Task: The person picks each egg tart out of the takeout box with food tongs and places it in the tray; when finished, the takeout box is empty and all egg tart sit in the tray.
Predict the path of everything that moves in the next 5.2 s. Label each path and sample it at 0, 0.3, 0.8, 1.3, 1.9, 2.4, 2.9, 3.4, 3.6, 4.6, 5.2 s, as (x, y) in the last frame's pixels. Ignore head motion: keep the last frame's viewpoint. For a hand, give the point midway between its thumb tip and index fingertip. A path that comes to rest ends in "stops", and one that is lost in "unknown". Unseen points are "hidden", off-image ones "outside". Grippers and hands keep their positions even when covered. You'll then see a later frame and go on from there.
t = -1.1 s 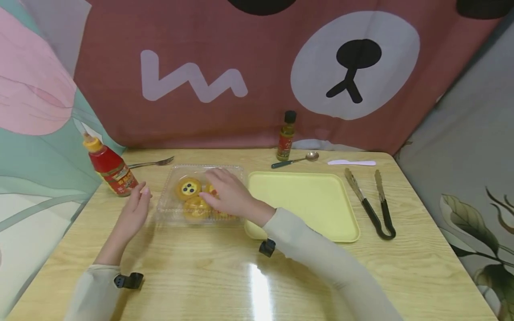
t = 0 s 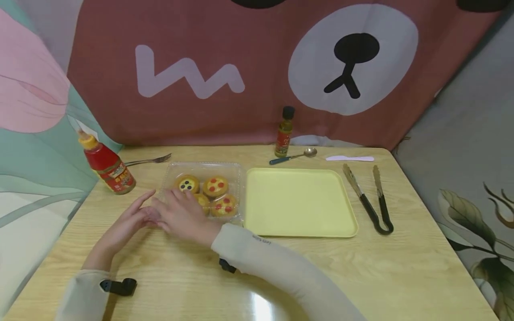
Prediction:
left hand: (153, 199) (153, 203) (154, 203) (153, 203) (156, 205) (154, 205) (156, 207) (155, 207) (153, 208) (145, 208) (162, 208)
right hand: (155, 212) (154, 209) (157, 209) (154, 216) (155, 217) (158, 217) (159, 217) (159, 218) (161, 218) (155, 198) (161, 215)

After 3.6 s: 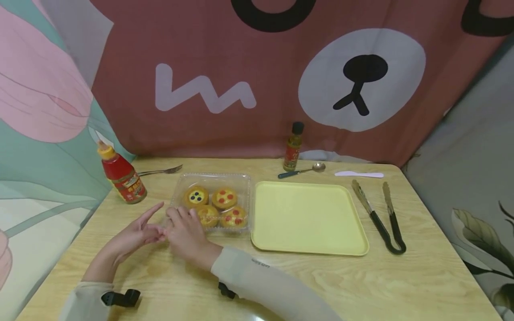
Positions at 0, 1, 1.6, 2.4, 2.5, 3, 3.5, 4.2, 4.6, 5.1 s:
left hand: (164, 217) (156, 217) (172, 218) stops
right hand: (171, 227) (167, 207) (171, 224) (196, 213) (204, 213) (215, 216) (214, 209) (217, 189) (226, 182) (252, 160)

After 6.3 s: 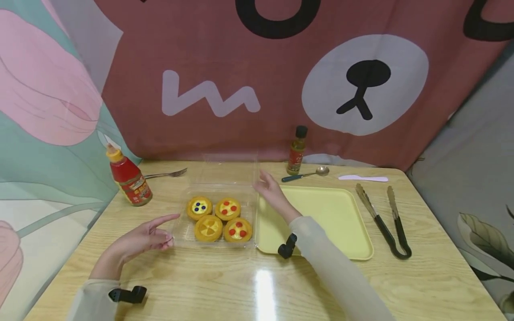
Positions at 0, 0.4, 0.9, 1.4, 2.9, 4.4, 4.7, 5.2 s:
metal food tongs with black handles: (387, 220) (387, 220) (387, 220) (387, 220) (387, 220) (395, 197) (389, 191) (369, 192)
left hand: (176, 227) (178, 227) (182, 214) (187, 203) stops
right hand: (260, 177) (264, 182) (282, 186) (336, 182) (389, 214) (400, 192) (391, 188) (370, 187)

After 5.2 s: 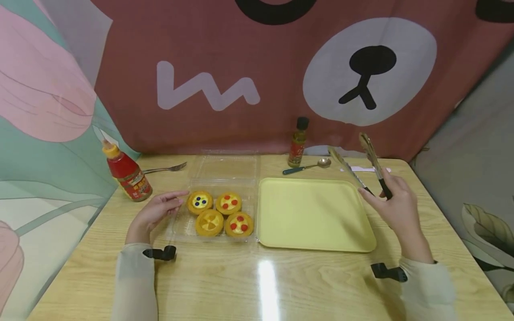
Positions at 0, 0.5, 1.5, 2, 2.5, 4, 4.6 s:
metal food tongs with black handles: (373, 185) (342, 187) (268, 194) (242, 201) (230, 202) (221, 208) (223, 207)
right hand: (374, 180) (343, 185) (265, 193) (241, 201) (229, 202) (224, 216) (224, 210)

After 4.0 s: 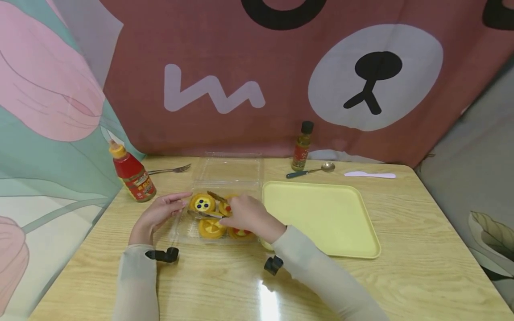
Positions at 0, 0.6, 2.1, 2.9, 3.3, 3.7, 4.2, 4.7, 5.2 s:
metal food tongs with black handles: (224, 210) (226, 209) (259, 200) (317, 203) (326, 211) (325, 211) (324, 213) (330, 210) (312, 209)
egg tart with blueberries: (202, 204) (203, 203) (226, 183) (287, 185) (296, 195) stops
right hand: (227, 218) (228, 211) (256, 198) (316, 203) (326, 212) (325, 211) (323, 214) (331, 210) (312, 208)

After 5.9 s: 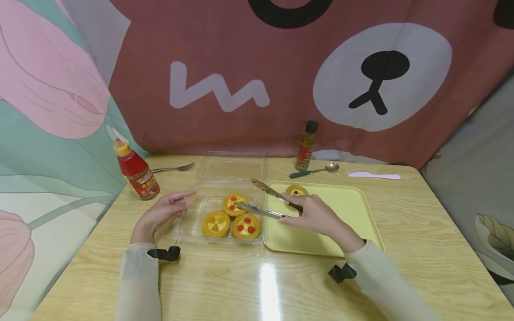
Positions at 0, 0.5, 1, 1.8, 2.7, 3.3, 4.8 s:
metal food tongs with black handles: (286, 210) (272, 211) (267, 208) (264, 207) (263, 208) (263, 209) (312, 210)
egg tart with red berries: (235, 205) (235, 205) (235, 205) (235, 205) (234, 206) (233, 205) (270, 191)
right hand: (282, 209) (269, 211) (266, 209) (263, 210) (262, 212) (262, 211) (309, 209)

